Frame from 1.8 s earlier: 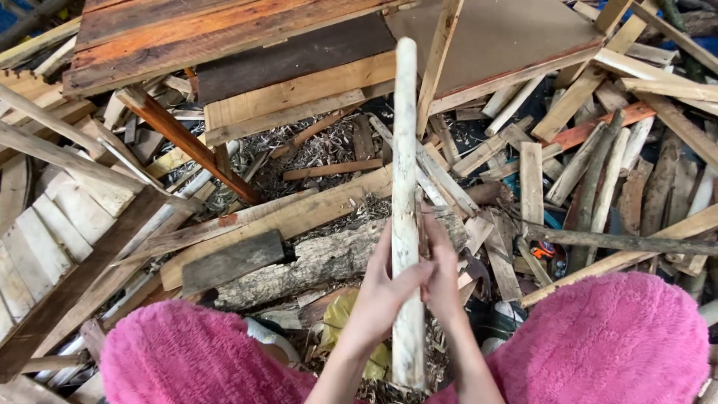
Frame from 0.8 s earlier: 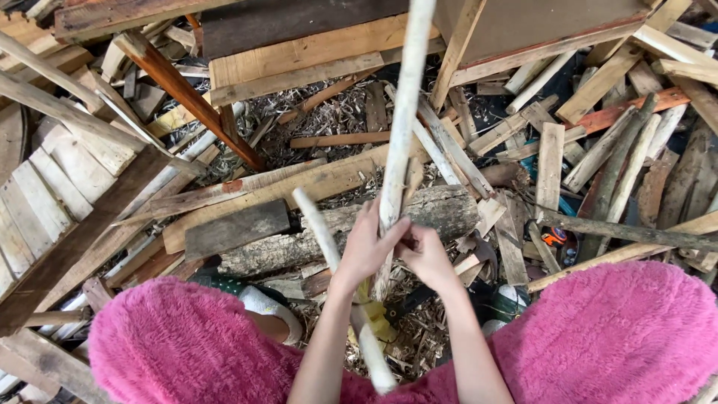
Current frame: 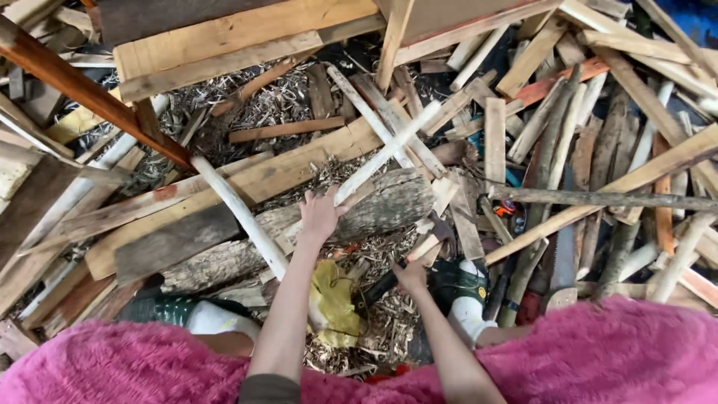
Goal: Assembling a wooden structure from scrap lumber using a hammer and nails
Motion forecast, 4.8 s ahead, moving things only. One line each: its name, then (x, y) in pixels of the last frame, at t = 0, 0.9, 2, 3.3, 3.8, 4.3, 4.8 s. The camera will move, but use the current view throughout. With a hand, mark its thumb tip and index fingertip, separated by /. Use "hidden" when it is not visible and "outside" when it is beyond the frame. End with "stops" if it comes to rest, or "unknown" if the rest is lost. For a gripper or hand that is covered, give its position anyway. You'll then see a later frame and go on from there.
wooden frame of two pale poles joined by a plank: (334, 202) (353, 202) (364, 203) (357, 193) (363, 198) stops
claw hammer with orange and black handle: (408, 263) (454, 241) (415, 246) (418, 229) (405, 243) (411, 246) (409, 235)
left hand: (346, 209)/(337, 187) (371, 204)/(366, 185) (376, 204)/(376, 188) (372, 199)/(369, 181) (374, 203)/(369, 193) (374, 208)/(372, 189) (371, 205)/(371, 186)
right hand: (392, 264)/(405, 270) (440, 234)/(436, 238) (408, 251)/(412, 260) (412, 237)/(416, 209) (403, 247)/(401, 207) (398, 248)/(396, 237) (397, 238)/(399, 217)

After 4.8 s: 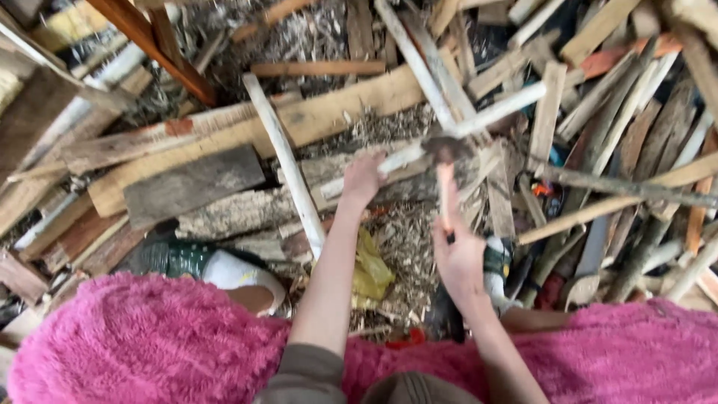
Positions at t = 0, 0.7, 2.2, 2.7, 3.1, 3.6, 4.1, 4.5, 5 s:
wooden frame of two pale poles joined by a plank: (376, 169) (365, 168) (476, 204) (474, 216) (496, 233) (499, 224) (525, 234) (531, 229) (531, 226)
claw hammer with orange and black handle: (448, 215) (465, 226) (439, 301) stops
left hand: (386, 174)/(387, 153) (375, 184)/(363, 157) (493, 226)/(486, 193) (476, 237)/(470, 197) (497, 259)/(495, 224) (515, 269)/(525, 247) (543, 291)/(526, 274) (531, 290)/(534, 272) (534, 282)/(542, 255)
right hand: (431, 217)/(435, 194) (457, 221)/(474, 207) (546, 204)/(517, 222) (542, 238)/(509, 266) (569, 253)/(526, 284) (550, 276)/(544, 277) (539, 287)/(567, 277) (543, 269)/(571, 265) (543, 269)/(561, 279)

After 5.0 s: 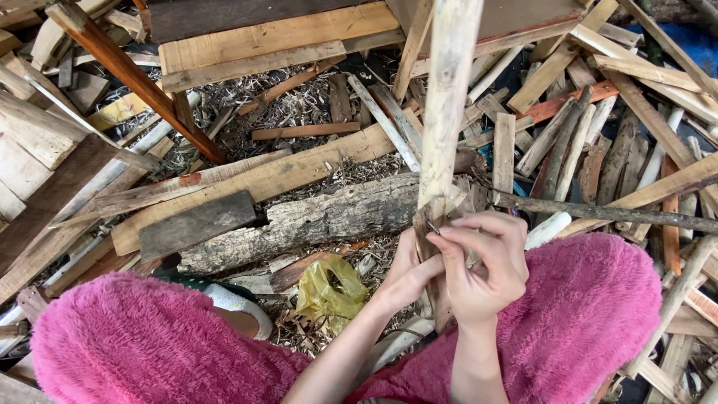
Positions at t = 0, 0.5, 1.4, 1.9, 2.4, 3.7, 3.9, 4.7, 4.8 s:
wooden frame of two pale poles joined by a plank: (435, 209) (434, 225) (407, 217) (430, 229) (475, 253) (396, 207) (353, 203) (330, 182) (332, 177)
claw hammer with orange and black handle: (402, 295) (402, 295) (402, 295) (402, 295) (402, 295) (402, 295) (402, 295) (445, 277) (451, 262)
left hand: (456, 258)/(462, 240) (458, 252)/(447, 232) (412, 238)/(398, 215) (447, 256)/(444, 226) (481, 292)/(487, 261) (396, 237)/(388, 211) (376, 219)/(366, 203) (350, 194)/(332, 170) (354, 190)/(337, 168)
right hand: (430, 227)/(441, 231) (420, 244)/(444, 253) (397, 239)/(430, 264) (446, 246)/(467, 214) (509, 268)/(507, 274) (429, 211)/(424, 225) (486, 193)/(454, 210) (438, 267)/(449, 257) (442, 264)/(455, 252)

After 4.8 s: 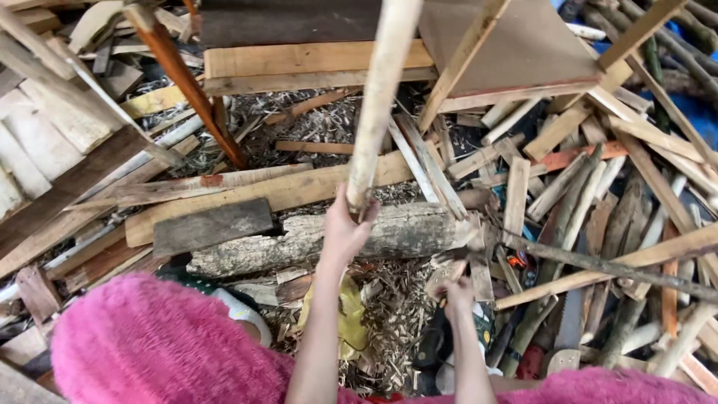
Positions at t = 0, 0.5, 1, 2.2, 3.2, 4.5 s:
wooden frame of two pale poles joined by a plank: (360, 191) (374, 188) (388, 181) (383, 182) (408, 189) (409, 199)
claw hammer with orange and black handle: (449, 286) (477, 274) (412, 255) (437, 219) (521, 200) (458, 290)
left hand: (381, 206)/(366, 183) (390, 192)/(371, 183) (399, 194)/(384, 180) (390, 193)/(380, 180) (410, 207)/(394, 196) (413, 210)/(400, 195)
right hand: (441, 288)/(453, 277) (537, 233)/(515, 200) (421, 183)/(424, 187) (424, 213)/(432, 198) (458, 195)/(461, 188) (409, 253)/(416, 273)

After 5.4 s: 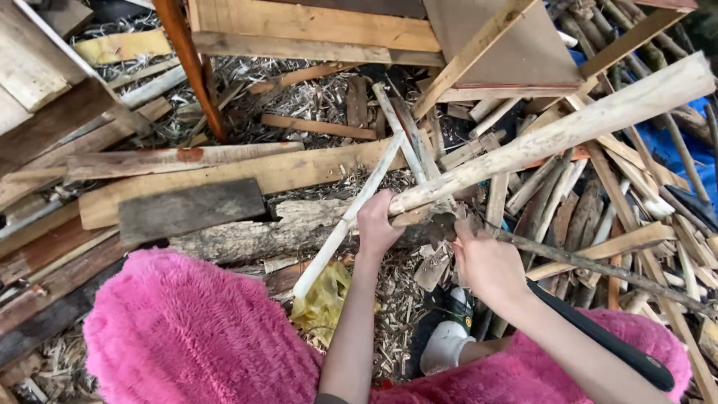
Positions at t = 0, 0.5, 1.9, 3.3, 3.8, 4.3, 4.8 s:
claw hammer with orange and black handle: (527, 286) (521, 281) (519, 259) (509, 292) (460, 305) (484, 296) (535, 253)
right hand: (458, 247)/(459, 232) (456, 239)/(456, 229) (460, 236)/(461, 218) (444, 249)/(454, 256) (404, 255)/(405, 267) (416, 255)/(425, 255) (469, 225)/(464, 209)

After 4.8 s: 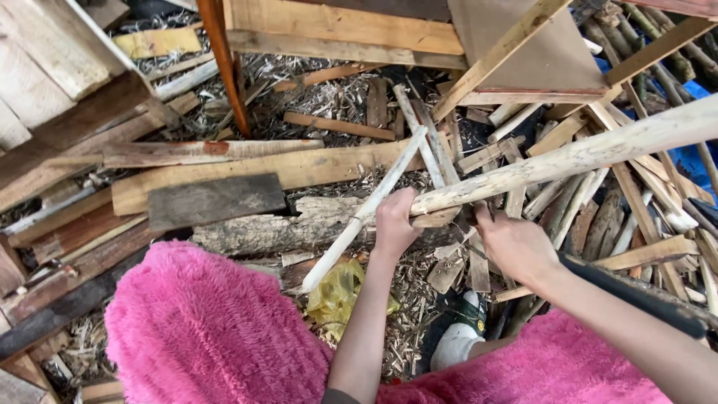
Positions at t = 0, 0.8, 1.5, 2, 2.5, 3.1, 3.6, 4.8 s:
wooden frame of two pale poles joined by a plank: (431, 203) (459, 200) (428, 211) (473, 207) (468, 203) (461, 212) (461, 220) (397, 189)
claw hammer with orange and black handle: (555, 258) (505, 341) (438, 323) (473, 283) (552, 314) (544, 324) (577, 329) (381, 316)
left hand: (436, 220)/(419, 201) (473, 220)/(451, 201) (418, 245)/(432, 214) (471, 200)/(464, 209) (464, 220)/(464, 189) (468, 202)/(450, 202) (461, 243)/(442, 208) (416, 201)/(397, 198)
right hand: (487, 227)/(483, 211) (469, 282)/(463, 309) (428, 244)/(409, 261) (451, 280)/(466, 257) (553, 262)/(564, 244) (535, 247)/(504, 273) (543, 232)/(533, 280) (398, 275)/(396, 284)

